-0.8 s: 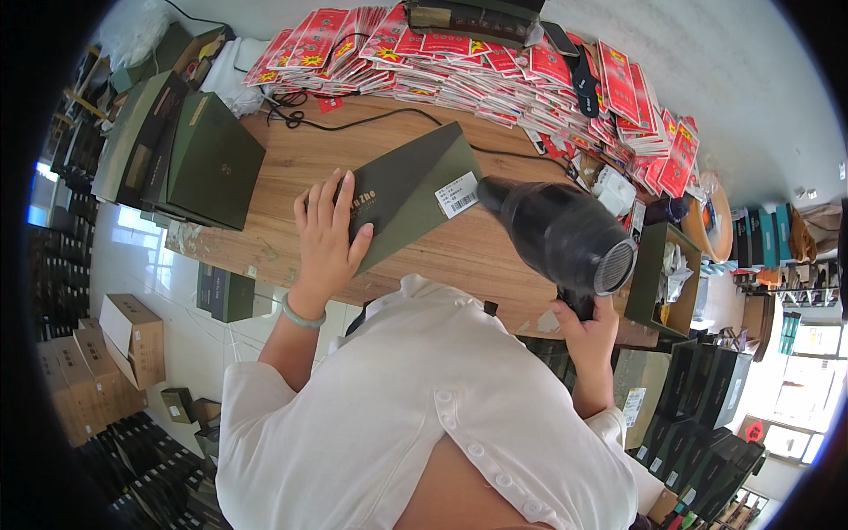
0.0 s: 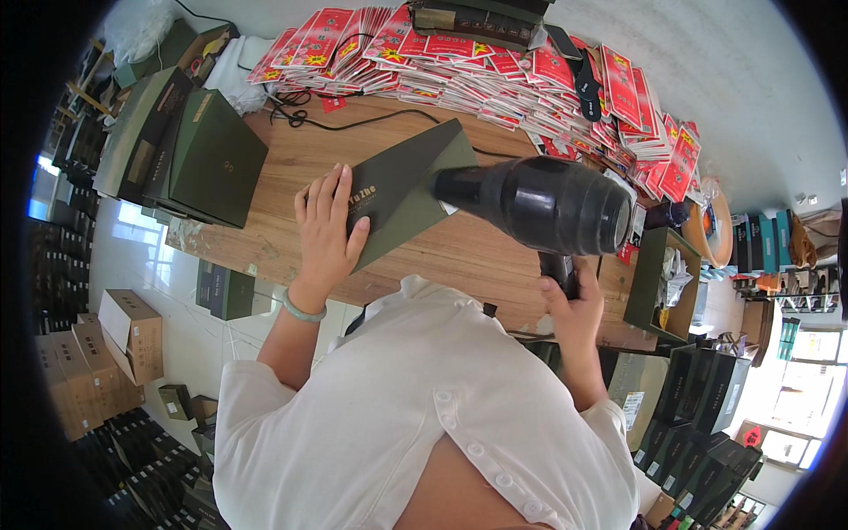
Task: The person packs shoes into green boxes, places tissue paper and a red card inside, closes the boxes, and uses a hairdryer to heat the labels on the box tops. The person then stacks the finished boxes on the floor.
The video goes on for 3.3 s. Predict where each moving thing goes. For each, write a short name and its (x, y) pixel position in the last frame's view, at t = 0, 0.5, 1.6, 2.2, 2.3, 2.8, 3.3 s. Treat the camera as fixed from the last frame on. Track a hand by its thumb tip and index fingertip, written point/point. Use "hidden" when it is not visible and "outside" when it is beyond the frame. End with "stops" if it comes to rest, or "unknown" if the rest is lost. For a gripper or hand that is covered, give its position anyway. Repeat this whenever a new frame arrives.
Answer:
black hairdryer: (546, 208) (570, 230) (554, 210) (541, 200) stops
right hand: (536, 281)/(560, 256) (550, 296)/(569, 276) (540, 282)/(562, 256) (533, 274)/(556, 248) (530, 275)/(555, 247) (536, 280)/(559, 253) (535, 280)/(558, 256)

